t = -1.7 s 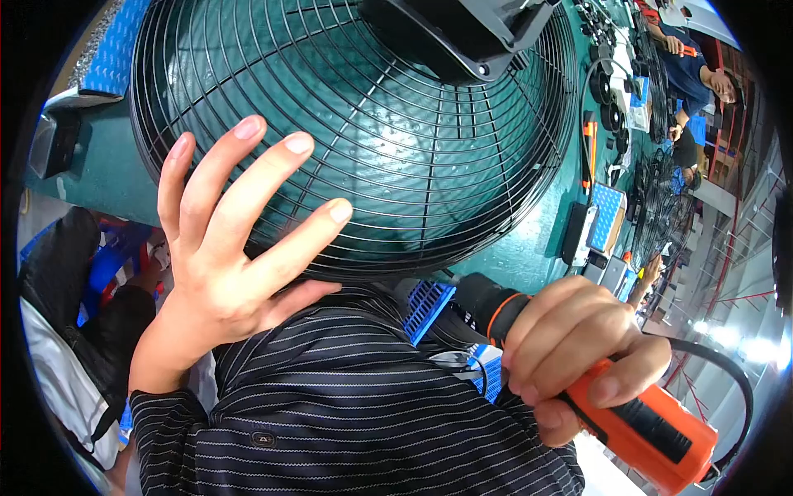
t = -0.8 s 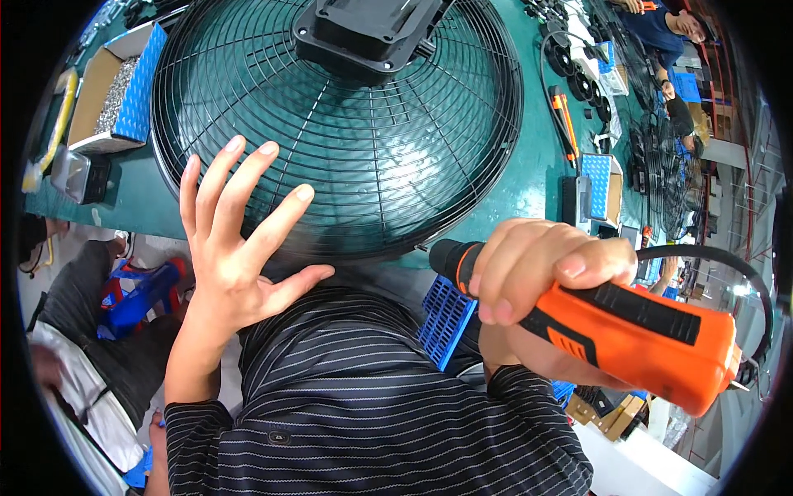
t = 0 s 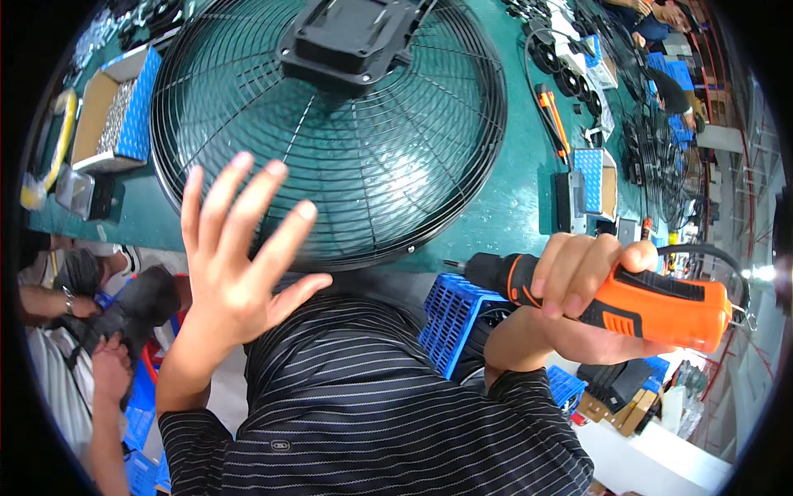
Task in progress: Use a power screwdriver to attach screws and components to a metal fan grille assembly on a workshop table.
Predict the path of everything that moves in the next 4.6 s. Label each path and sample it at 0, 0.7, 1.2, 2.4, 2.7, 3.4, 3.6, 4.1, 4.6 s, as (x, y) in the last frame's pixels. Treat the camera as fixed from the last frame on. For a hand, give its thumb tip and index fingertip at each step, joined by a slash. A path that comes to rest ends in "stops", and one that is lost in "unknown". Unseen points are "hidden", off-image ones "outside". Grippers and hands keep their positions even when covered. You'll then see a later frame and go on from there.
orange and black power screwdriver: (601, 295) (588, 306) (580, 294) (566, 340) (570, 337) (578, 311) (595, 278) (622, 350) (575, 375)
black wire fan grille assembly: (330, 114) (335, 90) stops
small silver screw: hidden hidden hidden hidden hidden (627, 186) (585, 190) (498, 253) (421, 303)
left hand: (321, 269)/(306, 204) (406, 277)/(402, 250) (400, 267)/(397, 247) (593, 167)/(593, 167) (573, 186)/(575, 187) (630, 186)/(623, 181) (584, 184)/(586, 181) (400, 313)/(413, 316) (402, 290)/(423, 304)
right hand: (676, 359)/(642, 257) (596, 360)/(561, 246) (593, 345)/(559, 236) (540, 327)/(585, 289) (543, 319)/(590, 286) (593, 352)/(554, 259) (618, 317)/(570, 232) (639, 369)/(661, 309) (615, 418)/(643, 362)

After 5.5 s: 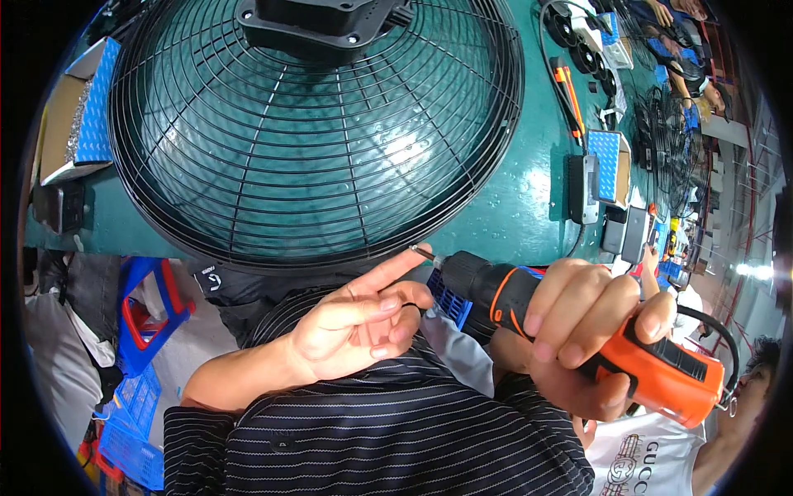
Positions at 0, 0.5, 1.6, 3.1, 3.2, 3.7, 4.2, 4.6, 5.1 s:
orange and black power screwdriver: (582, 332) (565, 344) (624, 288) (623, 260) (627, 260) (679, 384) (678, 410) (661, 406) (643, 418)
black wire fan grille assembly: (316, 99) (316, 99) (305, 96) (359, 56) stops
left hand: (391, 296)/(424, 251) (370, 361)/(391, 327) (211, 260)/(184, 163) (84, 137)/(80, 135) (81, 131)/(73, 132) (66, 144)/(76, 122) (288, 285)/(283, 292) (288, 254)/(286, 263) (327, 274)/(327, 291)
right hand: (608, 404)/(656, 322) (560, 416)/(628, 327) (640, 351)/(679, 282) (599, 231)/(633, 215) (597, 231)/(632, 216) (653, 396)/(693, 354) (626, 458)/(709, 396) (617, 447)/(689, 397) (620, 462)/(671, 413)

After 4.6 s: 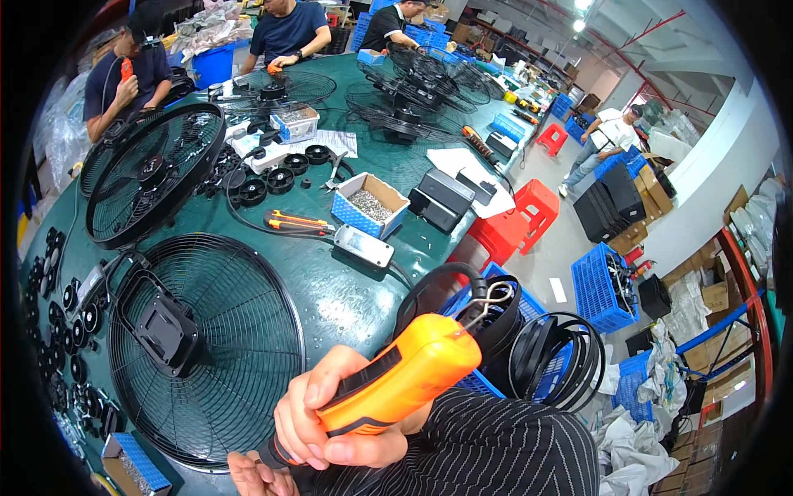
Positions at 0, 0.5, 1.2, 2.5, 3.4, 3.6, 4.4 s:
orange and black power screwdriver: (372, 392) (342, 421) (314, 404) (242, 446) (283, 416) (282, 407) (365, 302)
left hand: (240, 463)/(248, 466) (261, 459)/(276, 465) (314, 452)/(294, 453) (282, 448)/(248, 444) (131, 473)/(126, 471) (147, 480)/(137, 478) (111, 450)/(112, 456)
right hand: (329, 453)/(324, 391) (375, 454)/(356, 400) (325, 410)/(299, 353) (270, 475)/(231, 451) (303, 454)/(265, 418) (291, 443)/(259, 402) (360, 314)/(342, 279)

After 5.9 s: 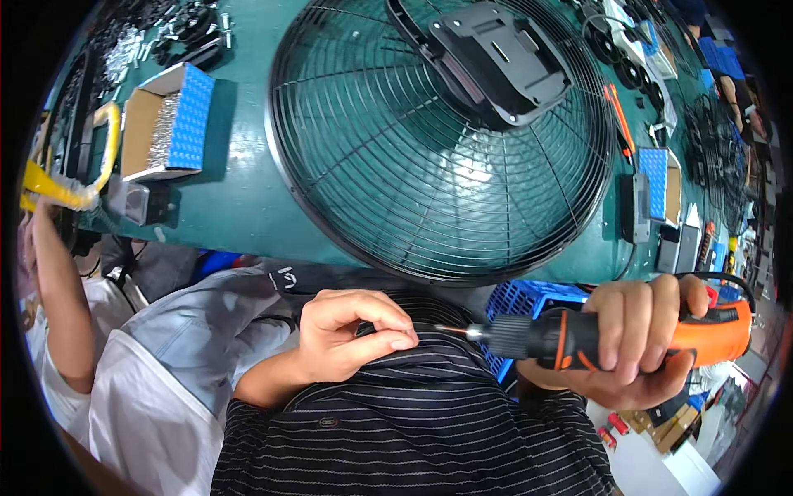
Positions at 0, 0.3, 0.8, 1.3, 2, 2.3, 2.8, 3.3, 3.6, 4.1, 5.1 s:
orange and black power screwdriver: (619, 339) (599, 348) (591, 346) (589, 341) (522, 337) (500, 347) (519, 355) (619, 275) (599, 253) (678, 218) (677, 273)
black wire fan grille assembly: (444, 130) (444, 130) (444, 130) (444, 130) (444, 130) (444, 130) (444, 130) (450, 112) (454, 101) (444, 126) (444, 126)
small silver screw: hidden (410, 332) (417, 322) (428, 313) (394, 266) (407, 271) (423, 278) (437, 284) (466, 279) hidden hidden
left hand: (407, 340)/(407, 327) (404, 340)/(408, 325) (402, 314)/(417, 316) (420, 319)/(422, 309) (410, 281)/(386, 226) (406, 285)/(398, 224) (402, 287)/(400, 226) (292, 97)/(267, 61) (291, 118)/(265, 82) (145, 170)/(132, 146) (150, 128)/(152, 120)
right hand: (692, 363)/(706, 285) (667, 386)/(695, 298) (658, 386)/(685, 302) (648, 381)/(672, 308) (498, 414)/(567, 344) (465, 423)/(505, 377) (484, 425)/(504, 410) (611, 260)/(611, 241) (585, 245)/(583, 228) (658, 205)/(665, 193) (682, 253)/(694, 234)

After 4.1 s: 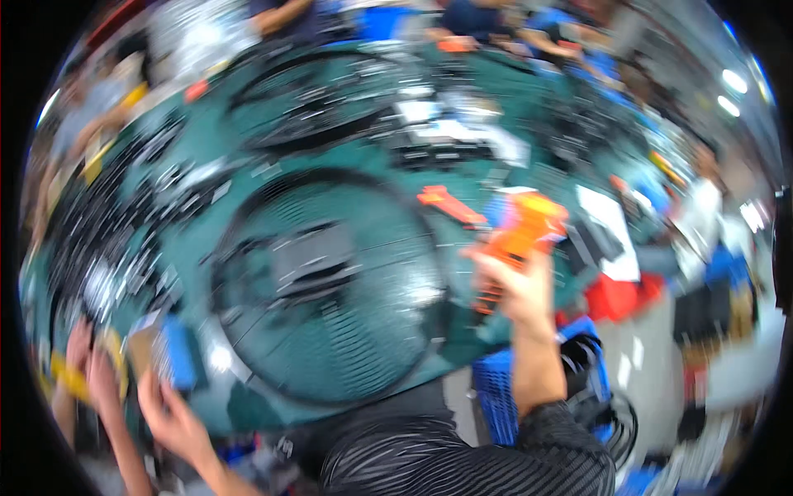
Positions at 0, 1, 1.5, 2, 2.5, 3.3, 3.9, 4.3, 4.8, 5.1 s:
orange and black power screwdriver: (511, 252) (533, 291) (436, 399) (429, 404) (389, 429) (334, 425) (342, 429) (386, 427) (496, 337) (466, 326)
small silver screw: hidden hidden (348, 425) (352, 424) (321, 405) (306, 403) (314, 404) (330, 406) (435, 339) hidden
left hand: (162, 385)/(148, 371) (151, 357)/(149, 351) (346, 430)/(349, 420) (347, 428)/(352, 419) (359, 415)/(334, 421) (338, 415)/(282, 381) unknown
right hand: (482, 262)/(488, 245) (522, 276)/(526, 252) (479, 405)/(473, 340) (467, 418)/(469, 353) (396, 473)/(395, 434) (342, 464)/(316, 425) (339, 472)/(329, 463) (396, 471)/(380, 466) (470, 346)/(471, 323) (442, 342)/(439, 328)

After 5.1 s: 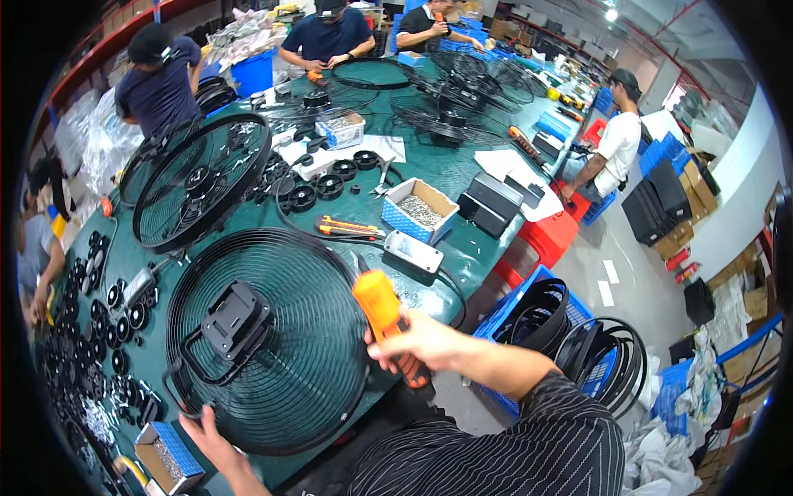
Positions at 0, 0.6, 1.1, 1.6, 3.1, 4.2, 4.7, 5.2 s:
orange and black power screwdriver: (390, 329) (423, 255) (430, 251) (444, 268) (365, 407) (388, 408) (393, 401) (395, 399)
black wire fan grille assembly: (266, 340) (259, 360) stops
small silver screw: hidden hidden hidden (157, 445) hidden (340, 463) (345, 458) (343, 456)
left hand: (201, 410)/(185, 400) (163, 474)/(158, 468) (174, 456)/(175, 456) (162, 451)/(163, 449) (340, 459)/(330, 455) (349, 468)/(334, 462) (354, 462)/(340, 456) (353, 461)/(340, 454)
right hand: (373, 351)/(369, 340) (395, 268)/(399, 240) (409, 255)/(408, 231) (423, 268)/(423, 239) (395, 395)/(353, 349) (407, 412)/(397, 344) (417, 405)/(400, 340) (418, 397)/(404, 340)

